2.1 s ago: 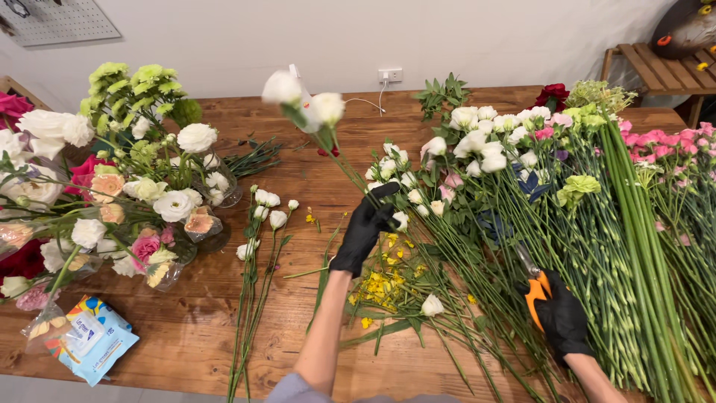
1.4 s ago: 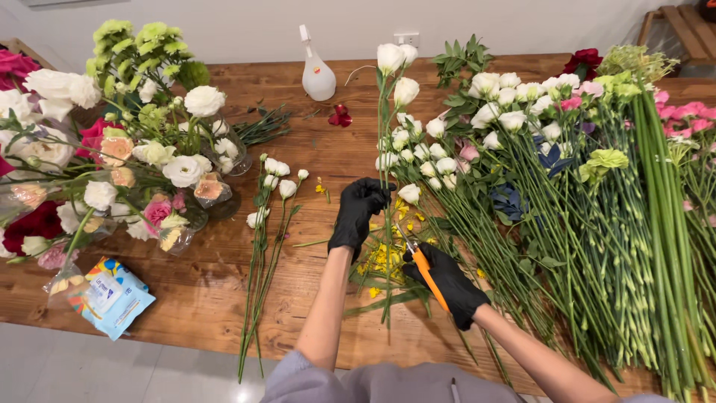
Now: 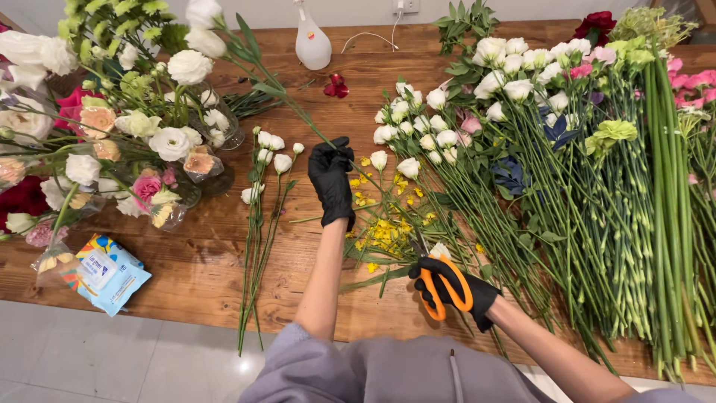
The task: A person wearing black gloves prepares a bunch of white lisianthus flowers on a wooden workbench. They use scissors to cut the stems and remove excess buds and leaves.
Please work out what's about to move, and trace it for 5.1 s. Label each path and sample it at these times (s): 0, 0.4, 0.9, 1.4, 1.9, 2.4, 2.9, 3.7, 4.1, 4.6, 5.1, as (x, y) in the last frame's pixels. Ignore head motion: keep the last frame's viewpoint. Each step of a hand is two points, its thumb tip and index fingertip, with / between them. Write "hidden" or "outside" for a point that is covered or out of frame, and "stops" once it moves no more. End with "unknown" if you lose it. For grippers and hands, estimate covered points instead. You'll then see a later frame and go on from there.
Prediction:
orange-handled scissors: (436, 274) (437, 287) (460, 266) (520, 235) (485, 174) (466, 188) (461, 198) (472, 187) (473, 188) (437, 241) (444, 254)
white lisianthus stem with two open blooms: (313, 129) (329, 153) (309, 165) (282, 180) (390, 174) (379, 194) (382, 198) (391, 188) (382, 186) (385, 173) (372, 189)
left hand: (343, 147)/(339, 141) (358, 184)/(360, 170) (318, 210)/(314, 187) (287, 222)/(285, 213) (365, 197)/(366, 190) (388, 186)/(376, 175) (394, 181)/(375, 165) (394, 171)/(374, 159) (392, 181)/(392, 168) (368, 209)/(372, 207) (350, 223)/(347, 226)
right hand: (422, 266)/(414, 281) (423, 265)/(412, 284) (447, 266)/(443, 264) (502, 237)/(501, 227) (445, 183)/(440, 169) (440, 188)/(437, 173) (438, 186)/(437, 168) (442, 175)/(447, 155) (442, 172)/(448, 152) (431, 232)/(410, 236) (438, 247)/(417, 252)

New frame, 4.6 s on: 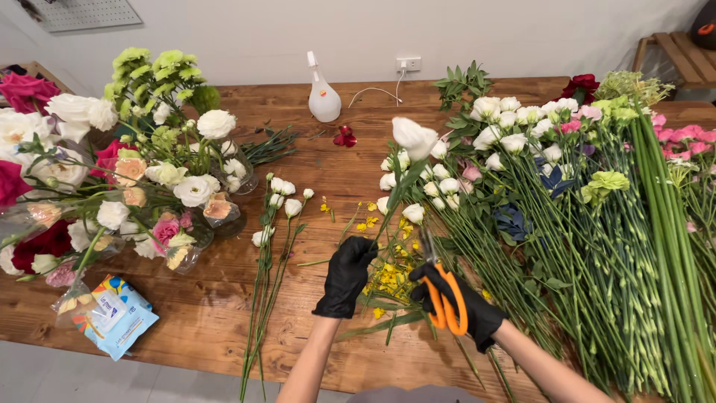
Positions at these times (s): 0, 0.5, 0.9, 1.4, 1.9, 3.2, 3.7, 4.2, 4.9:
orange-handled scissors: (440, 285) (447, 298) (522, 308) (548, 310) (518, 305) (508, 295) (470, 325) (450, 315) (469, 323)
white lisianthus stem with two open blooms: (388, 218) (376, 233) (286, 261) (271, 281) hidden hidden hidden hidden hidden
white lisianthus stem with two spaced blooms: hidden hidden hidden hidden hidden (389, 183) (357, 198) (357, 211) (307, 237)
left hand: (372, 253)/(376, 251) (355, 266)/(352, 268) (283, 295)/(283, 285) (278, 310)/(251, 307) (311, 273)/(303, 257) (424, 210)/(422, 201) (386, 207)/(392, 194) (397, 218)/(396, 212) (323, 260)/(327, 257)
right hand: (433, 276)/(413, 280) (441, 292)/(420, 296) (505, 311)/(504, 300) (544, 312)/(550, 302) (511, 308)/(522, 288) (497, 293)/(480, 283) (466, 316)/(443, 328) (447, 309)/(426, 326) (461, 307)/(448, 325)

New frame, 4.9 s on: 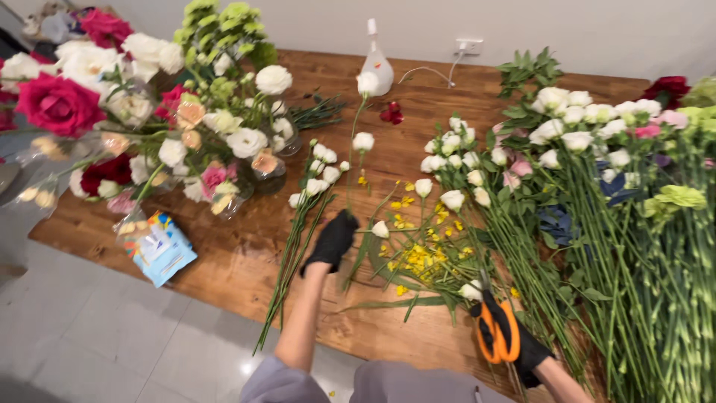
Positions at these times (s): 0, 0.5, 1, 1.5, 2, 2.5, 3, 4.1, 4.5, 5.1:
orange-handled scissors: (492, 316) (537, 297) (505, 296) (518, 308) (531, 305) (523, 292) (486, 329) (508, 303) (508, 305) (516, 310)
white lisianthus stem with two spaced blooms: (348, 201) (289, 239) (273, 248) (273, 248) (273, 248) (273, 248) (273, 248) (273, 248) hidden hidden
branched white lisianthus stem with green buds: hidden hidden hidden (472, 229) (462, 212) (408, 171) (365, 153) (323, 210) (289, 222) (288, 238)
left hand: (356, 229)/(360, 226) (301, 269)/(280, 260) (375, 234)/(372, 232) (498, 252)/(490, 255) (481, 245)/(490, 241) (435, 211)/(451, 218) (403, 181)/(415, 186) (327, 233)/(332, 244) (285, 249)/(297, 253) (302, 268)/(251, 249)
right hand: (487, 299)/(469, 314) (525, 294)/(533, 275) (499, 293)/(510, 285) (510, 304)/(516, 295) (518, 296)/(525, 282) (515, 292)/(518, 285) (482, 321)/(458, 332) (496, 306)/(506, 291) (499, 307)/(508, 295) (507, 312)/(514, 303)

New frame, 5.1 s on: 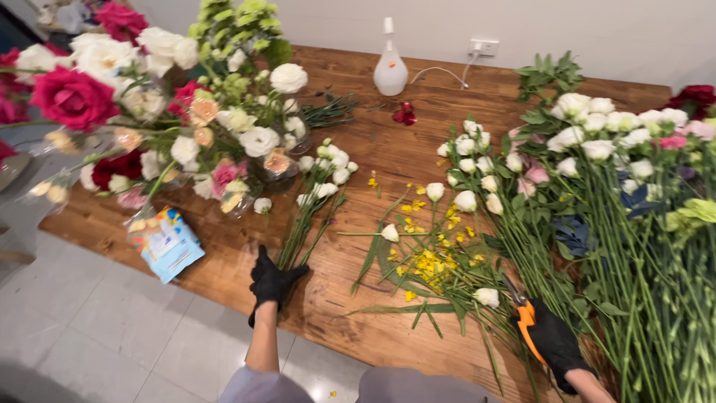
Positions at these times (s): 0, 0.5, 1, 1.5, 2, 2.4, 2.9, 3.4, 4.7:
orange-handled scissors: (526, 317) (534, 295) (546, 292) (531, 313) (553, 274) (563, 184) (555, 192) (569, 197) (574, 197)
white lisianthus stem with one large bloom: hidden hidden hidden (470, 228) (491, 221) (524, 225) (521, 226) (530, 233) (541, 244)
left hand: (310, 268)/(259, 247) (332, 247)/(322, 224) (512, 250)/(507, 252) (476, 244)/(479, 230) (503, 238)/(502, 223) (537, 260)/(537, 242) (508, 186)/(505, 191) (522, 190)/(515, 192) (519, 183)/(509, 175)
right hand: (517, 319)/(523, 309) (528, 294)/(540, 286) (542, 294)/(552, 289) (525, 311)/(534, 296) (520, 277)/(528, 267) (530, 190)/(540, 164) (516, 194)/(528, 182) (546, 188)/(558, 166) (534, 190)/(537, 180)

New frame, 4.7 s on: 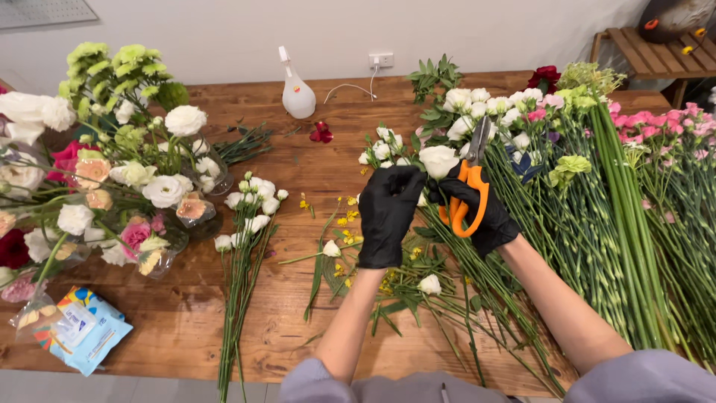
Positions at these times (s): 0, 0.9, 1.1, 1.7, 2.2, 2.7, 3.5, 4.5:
orange-handled scissors: (469, 182) (469, 184) (471, 181) (467, 185) (467, 181) (475, 182) (481, 185) (461, 329)
white lisianthus stem with one large bloom: (454, 229) (456, 229) (457, 228) (455, 231) (455, 230) (459, 231) (443, 240) (317, 245)
left hand: (423, 181)/(413, 175) (449, 189)/(432, 159) (437, 191)/(430, 172) (430, 175)/(425, 163) (427, 188)/(436, 182) (387, 171)/(385, 167) (447, 252)/(446, 221) (301, 235)/(312, 230)
right hand: (436, 183)/(438, 175) (441, 185)/(440, 177) (444, 184)/(443, 176) (446, 185)/(444, 177) (433, 185)/(439, 175) (447, 185)/(447, 169) (448, 185)/(431, 167) (462, 330)/(445, 332)

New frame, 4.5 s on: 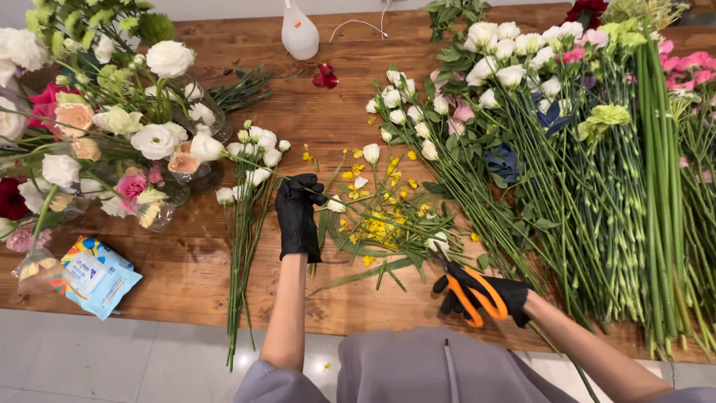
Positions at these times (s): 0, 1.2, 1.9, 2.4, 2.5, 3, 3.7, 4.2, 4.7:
orange-handled scissors: (464, 282) (512, 236) (498, 214) (514, 245) (514, 246) (508, 222) (465, 220) (434, 263) (414, 256)
white lisianthus stem with one large bloom: (319, 195) (240, 231) hidden hidden hidden hidden hidden hidden hidden
lisianthus stem with cream and pale green buds: hidden hidden hidden (463, 200) (461, 201) (421, 180) (425, 171) (385, 185) (367, 180)
left hand: (301, 184)/(313, 180) (252, 239)/(231, 232) (355, 197)/(355, 187) (474, 192)/(485, 191) (479, 196)/(497, 194) (424, 184)/(430, 168) (429, 169)/(433, 161) (386, 164)/(395, 160) (366, 162)/(376, 162)
right hand: (465, 283)/(448, 284) (504, 240)/(509, 224) (494, 212)/(502, 205) (506, 239)/(505, 224) (504, 242)/(505, 227) (479, 224)/(492, 206) (448, 225)/(443, 213) (437, 249)/(435, 235) (422, 251)/(430, 231)

